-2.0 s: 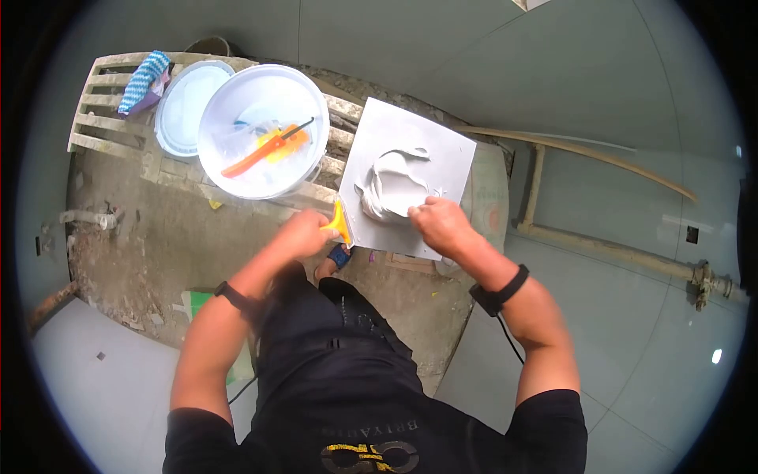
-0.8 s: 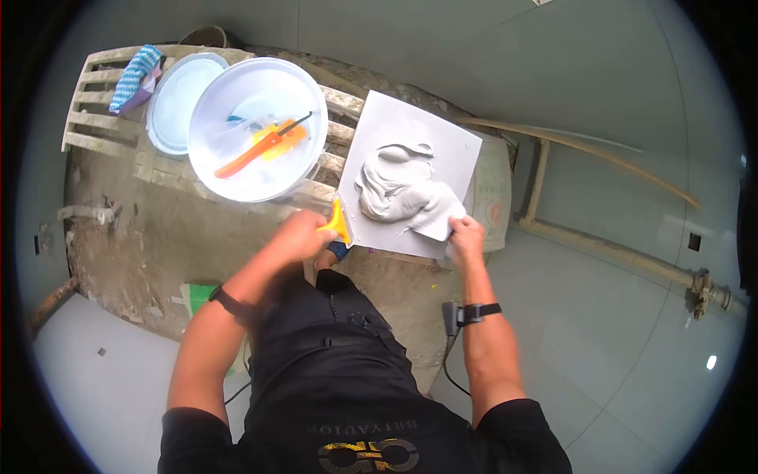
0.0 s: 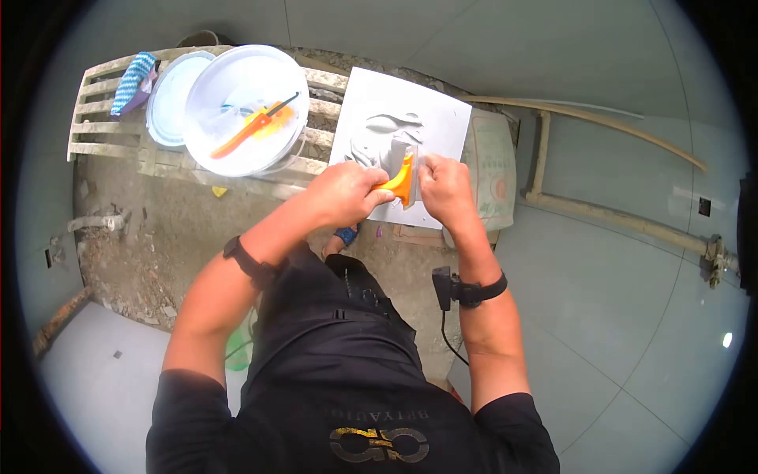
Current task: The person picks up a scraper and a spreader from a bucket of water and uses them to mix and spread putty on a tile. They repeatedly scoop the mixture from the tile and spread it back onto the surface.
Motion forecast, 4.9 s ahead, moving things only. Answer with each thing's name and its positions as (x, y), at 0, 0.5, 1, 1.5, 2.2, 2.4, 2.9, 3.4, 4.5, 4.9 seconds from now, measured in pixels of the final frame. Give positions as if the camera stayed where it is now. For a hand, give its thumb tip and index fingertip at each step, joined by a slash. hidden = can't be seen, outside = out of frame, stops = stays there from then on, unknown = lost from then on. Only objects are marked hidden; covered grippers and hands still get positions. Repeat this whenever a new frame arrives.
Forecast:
yellow-handled scraper: (400, 182) (394, 177) (387, 164) (394, 187) (331, 201) (338, 192) (332, 196) (378, 89) (396, 59) (397, 62)
flat white putty spreader: (411, 164) (401, 164) (428, 174) (460, 188) (398, 207) (408, 169) (393, 177) (394, 210) (381, 154) (407, 202)
left hand: (390, 196)/(378, 191) (388, 192)/(377, 189) (383, 178)/(374, 175) (371, 197)/(384, 181) (320, 213)/(326, 195) (321, 210)/(324, 193) (320, 211)/(322, 198) (366, 103)/(353, 106) (391, 64)/(384, 76) (391, 65)/(382, 77)
right hand: (423, 166)/(429, 173) (415, 166)/(416, 175) (450, 179)/(449, 182) (480, 196)/(470, 192) (408, 216)/(401, 219) (422, 172)/(416, 170) (394, 201)/(392, 188) (402, 222)/(394, 218) (369, 178)/(376, 165) (414, 219)/(414, 220)

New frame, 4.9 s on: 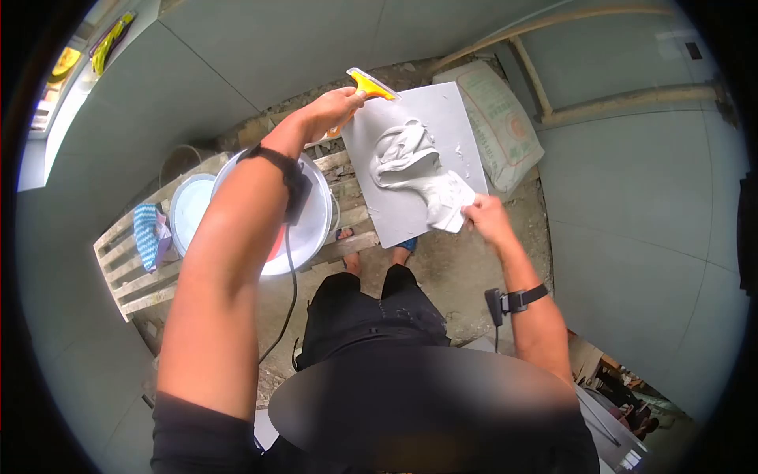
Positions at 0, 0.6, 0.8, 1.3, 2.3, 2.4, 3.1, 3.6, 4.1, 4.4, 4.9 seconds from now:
flat white putty spreader: (450, 201) (428, 141) (418, 172) (411, 176) (401, 138) (409, 151) (425, 161) (402, 200) (411, 156) (407, 159) (454, 136)
right hand: (464, 213)/(464, 213) (440, 163)/(437, 157) (418, 199)/(412, 186) (431, 190)/(429, 187) (425, 154)/(414, 145) (422, 174)/(415, 166) (452, 154)/(448, 153) (410, 204)/(410, 209) (418, 177)/(414, 171) (436, 161)/(437, 164) (468, 132)/(464, 128)

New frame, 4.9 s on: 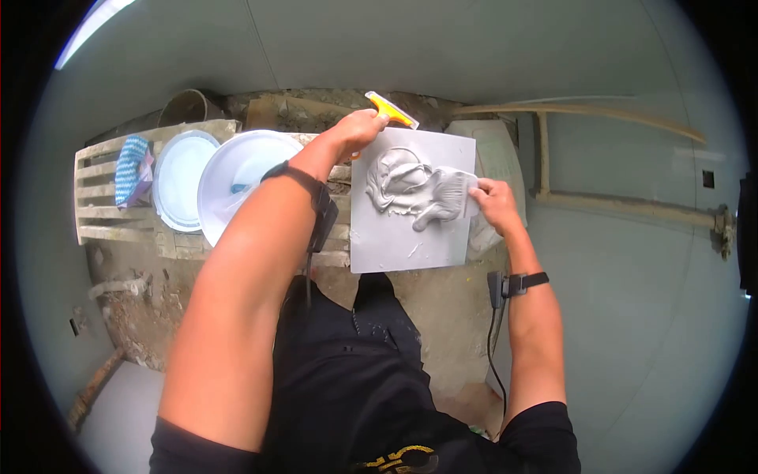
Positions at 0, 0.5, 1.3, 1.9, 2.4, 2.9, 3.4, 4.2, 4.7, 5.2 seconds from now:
yellow-handled scraper: (388, 113) (358, 240) (376, 278) (445, 246) (438, 242) (433, 233) (419, 239) (423, 234) (415, 231) (432, 228)
flat white putty spreader: (456, 192) (409, 148) (405, 186) (455, 226) (445, 226) (447, 227) (491, 206) (490, 198) (473, 199) (461, 212)
left hand: (388, 116)/(382, 132) (361, 260)/(357, 262) (375, 297)/(373, 300) (443, 265)/(429, 260) (438, 259)/(424, 257) (435, 247)/(420, 246) (410, 259)/(405, 248) (413, 257)/(414, 238) (398, 221)/(416, 249) (419, 220)/(425, 251)
right hand: (471, 193)/(468, 188) (420, 145)/(421, 144) (439, 186)/(442, 186) (468, 223)/(470, 224) (455, 230)/(457, 230) (458, 233)/(460, 238) (510, 206)/(503, 206) (502, 205)/(498, 205) (490, 206)/(483, 198) (475, 222)/(466, 210)

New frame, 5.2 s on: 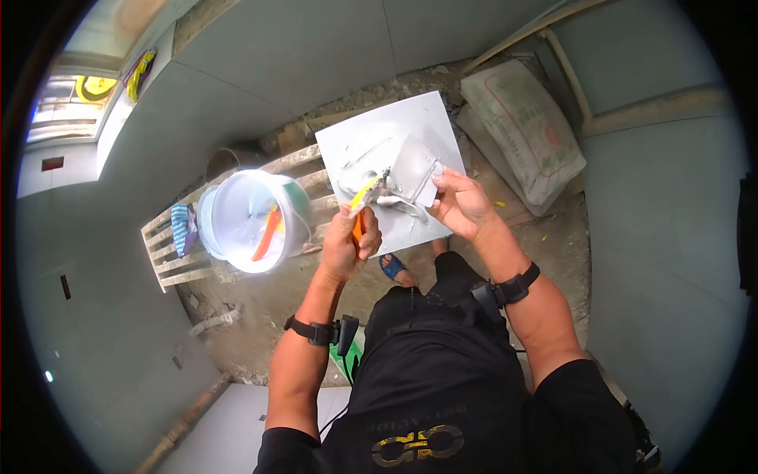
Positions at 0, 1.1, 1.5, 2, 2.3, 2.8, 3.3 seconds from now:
yellow-handled scraper: (361, 201) (354, 191) (361, 192) (349, 222) (340, 240) (351, 250) (348, 252)
flat white putty spreader: (416, 173) (444, 156) (421, 176) (432, 153) (414, 219) stops
left hand: (339, 199)/(365, 226) (352, 208)/(338, 207) (365, 214)/(345, 208) (349, 235)/(342, 238) (333, 248)/(345, 255) (346, 258)/(360, 267) (342, 263)/(349, 259)
right hand: (437, 178)/(422, 169) (462, 159)/(452, 151) (443, 179)/(433, 172) (454, 162)/(445, 154) (433, 230)/(423, 221) (432, 233)/(428, 229) (430, 221)/(429, 223)

